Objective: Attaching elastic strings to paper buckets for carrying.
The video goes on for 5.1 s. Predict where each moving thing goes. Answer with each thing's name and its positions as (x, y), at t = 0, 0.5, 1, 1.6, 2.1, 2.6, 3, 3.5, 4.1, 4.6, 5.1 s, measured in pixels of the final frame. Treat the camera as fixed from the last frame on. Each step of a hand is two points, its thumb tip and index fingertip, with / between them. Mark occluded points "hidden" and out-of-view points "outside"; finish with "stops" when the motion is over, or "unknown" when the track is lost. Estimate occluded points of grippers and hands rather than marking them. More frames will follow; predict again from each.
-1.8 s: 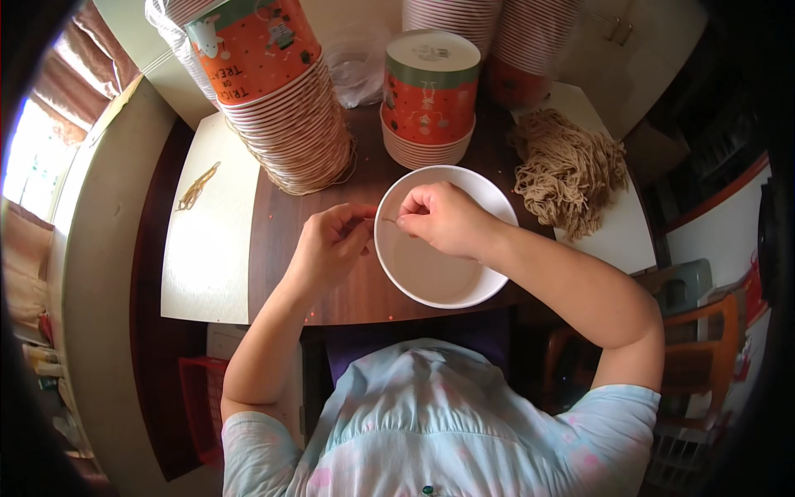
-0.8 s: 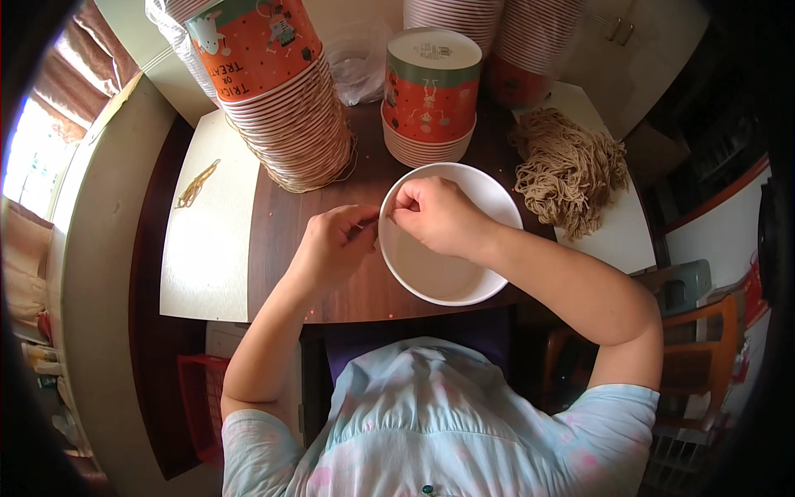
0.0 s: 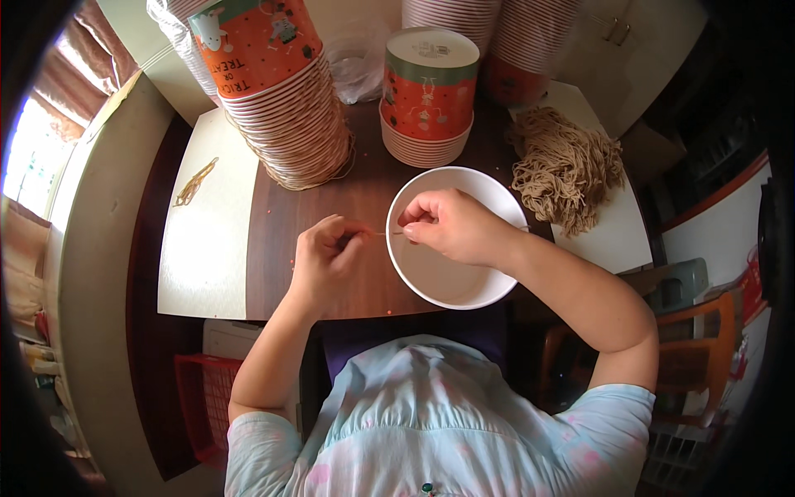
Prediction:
orange paper bucket with white interior: (455, 241) (456, 232) (462, 231) (425, 192) (437, 192) (439, 195) (440, 193) (440, 195) (430, 194) (434, 199) (431, 200)
tan elastic string: (390, 234) (393, 237) (407, 241) (391, 260) (407, 223) (427, 265) (420, 256) (418, 256) (398, 250) (409, 260) (408, 257)
left hand: (359, 236)/(365, 233) (349, 247)/(356, 247) (388, 241)/(392, 220) (387, 309)/(396, 295) (394, 243)/(388, 234) (404, 268)/(415, 270) (406, 257)/(416, 262) (399, 259)/(408, 260) (393, 254)/(393, 255) (387, 250)/(394, 254) (398, 266)/(394, 261)
right hand: (407, 230)/(404, 229) (422, 314)/(417, 233) (439, 305)/(436, 269) (450, 246)/(451, 226) (445, 241)/(448, 237) (429, 311)/(439, 296) (407, 293)/(406, 264) (427, 288)/(427, 279) (419, 249)/(412, 248) (406, 282)/(396, 270) (421, 280)/(416, 274)

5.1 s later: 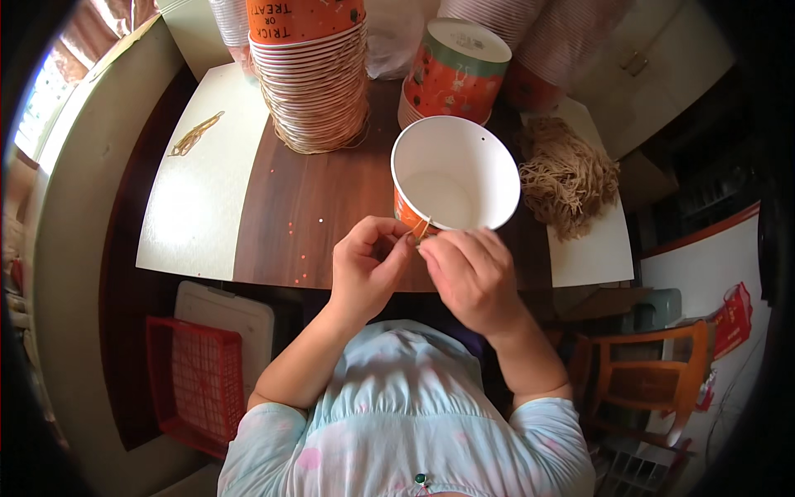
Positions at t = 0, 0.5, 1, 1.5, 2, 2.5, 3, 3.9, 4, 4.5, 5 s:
tan elastic string: (422, 230) (411, 219) (412, 221) (401, 230) (407, 235) (410, 230) (418, 229) (433, 230) stops
left hand: (409, 239)/(405, 233) (403, 222)/(402, 215) (399, 226)/(397, 219) (394, 235)/(398, 232) (391, 236)/(392, 228) (398, 237)/(402, 229) (400, 235)/(401, 235) (408, 233)/(414, 218) (410, 235)/(416, 214) (423, 243)/(427, 236) (417, 242)/(416, 238)
right hand: (434, 253)/(433, 245) (424, 212)/(425, 206) (429, 217)/(431, 198) (413, 235)/(413, 227) (423, 236)/(422, 233) (421, 233)/(423, 228) (438, 248)/(437, 237) (436, 236)/(430, 235) (435, 237)/(429, 236) (436, 242)/(433, 242) (444, 235)/(436, 235)

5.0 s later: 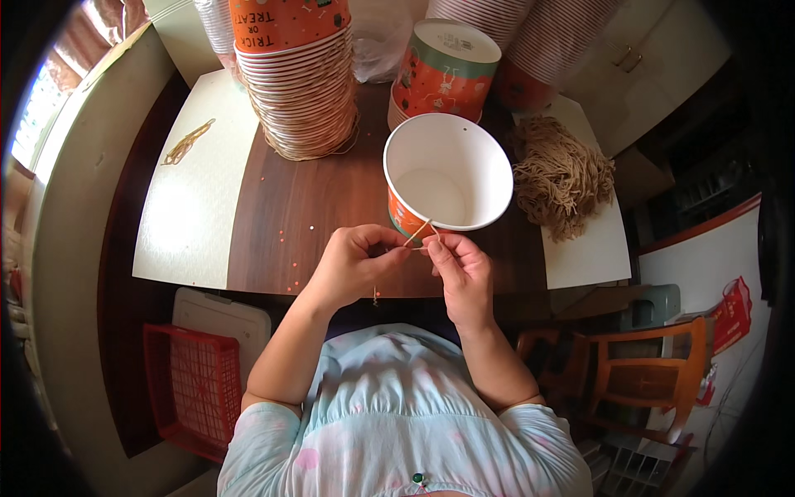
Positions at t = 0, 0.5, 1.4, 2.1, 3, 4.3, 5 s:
orange paper bucket with white interior: (446, 176) (447, 174) (447, 173) (448, 173) (453, 197) (450, 201) (450, 203)
tan elastic string: (416, 235) (412, 229) (408, 224) (409, 241) (424, 290) (413, 304) (418, 297)
left hand: (405, 249)/(404, 244) (404, 250)/(405, 246) (402, 239)/(404, 249) (374, 266)/(380, 270) (412, 335)/(414, 333) (382, 368)/(384, 365) (394, 375)/(396, 372)
right hand: (433, 241)/(425, 241) (415, 244)/(411, 247) (418, 238)/(411, 245) (424, 243)/(417, 242) (422, 270)/(430, 252) (428, 312)/(424, 304) (429, 284)/(417, 295)

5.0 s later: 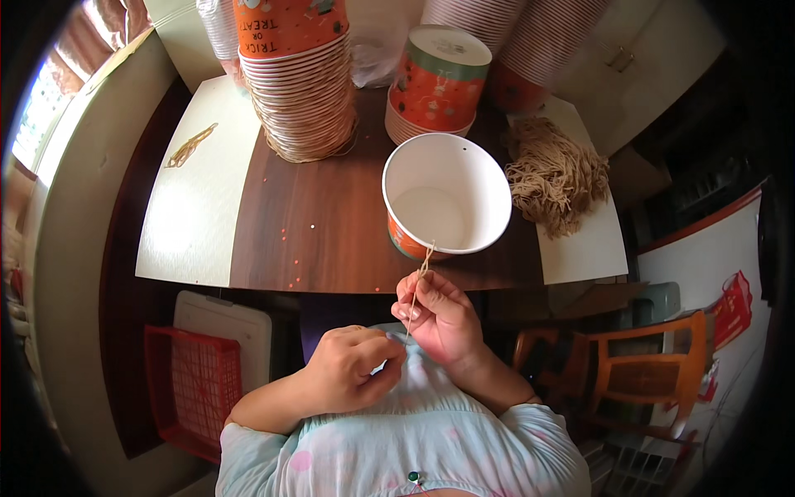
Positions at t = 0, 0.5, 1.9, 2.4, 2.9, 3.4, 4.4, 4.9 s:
orange paper bucket with white interior: (445, 198) (455, 187) (434, 190) (425, 187) (443, 226) (458, 239) stops
tan elastic string: (416, 288) (434, 310) (416, 200) (401, 213) (500, 265) (410, 213) (502, 219) (412, 222)
left hand: (394, 366)/(395, 362) (399, 408)/(403, 402) (412, 200)/(408, 221) (403, 201)/(393, 226) (381, 207)/(378, 161) (390, 231)/(392, 202) (389, 215)/(397, 211) (362, 213)/(366, 218)
right hand: (426, 276)/(415, 287) (455, 241)/(443, 245) (398, 230)/(388, 161) (407, 213)/(401, 210) (417, 175)/(419, 179) (421, 214)/(421, 217) (410, 213)/(409, 217) (432, 242)/(434, 231)

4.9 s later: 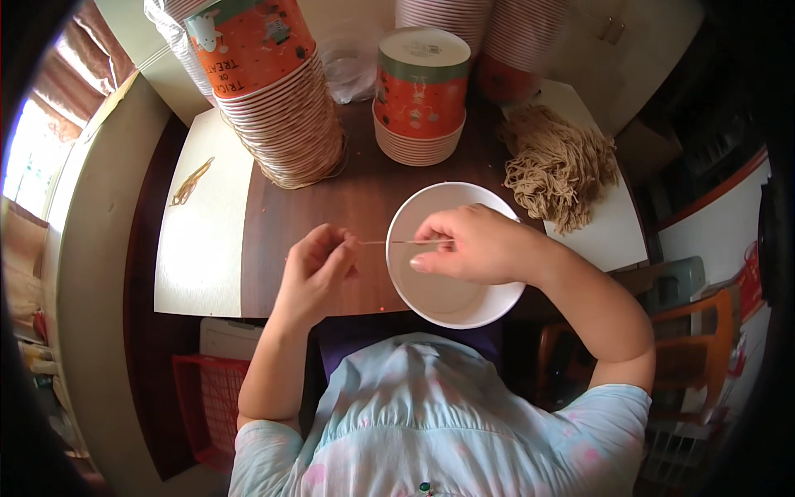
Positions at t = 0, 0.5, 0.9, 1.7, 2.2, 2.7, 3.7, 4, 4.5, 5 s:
orange paper bucket with white interior: (455, 257) (449, 276) (445, 279) (444, 261) (440, 206) (404, 197) (369, 198) stops
tan elastic string: (404, 242) (375, 254) (378, 245) (467, 260) (427, 201) (400, 242) (372, 241) (370, 237) (364, 234) (363, 231)
left hand: (352, 240)/(357, 244) (371, 235)/(387, 244) (366, 255)/(382, 256) (376, 279)/(377, 272) (387, 261)/(389, 249) (386, 273)/(386, 268) (373, 279)/(375, 269) (370, 282)/(371, 273) (369, 277)/(368, 261) (364, 266)/(366, 253)
right hand: (425, 261)/(429, 247) (381, 258)/(389, 245) (387, 215)/(391, 202) (396, 291)/(403, 292) (417, 267)/(418, 264) (407, 275)/(405, 263) (395, 267)/(380, 260) (398, 258)/(384, 257) (383, 265)/(373, 258) (395, 264)/(384, 257)

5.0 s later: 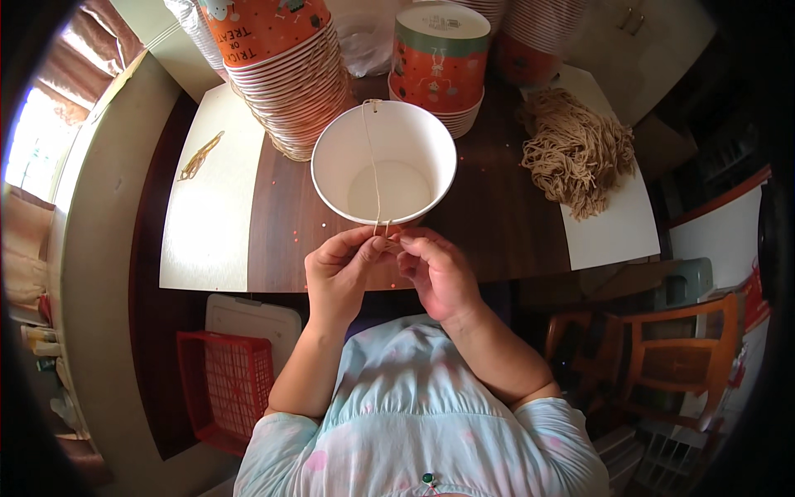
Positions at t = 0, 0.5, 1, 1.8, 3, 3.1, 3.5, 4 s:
left hand: (377, 239)/(380, 225) (376, 244)/(372, 223) (377, 260)/(373, 247) (371, 264)/(375, 245) (363, 264)/(368, 252) (369, 263)/(375, 247) (380, 256)/(383, 240) (379, 271)/(384, 247)

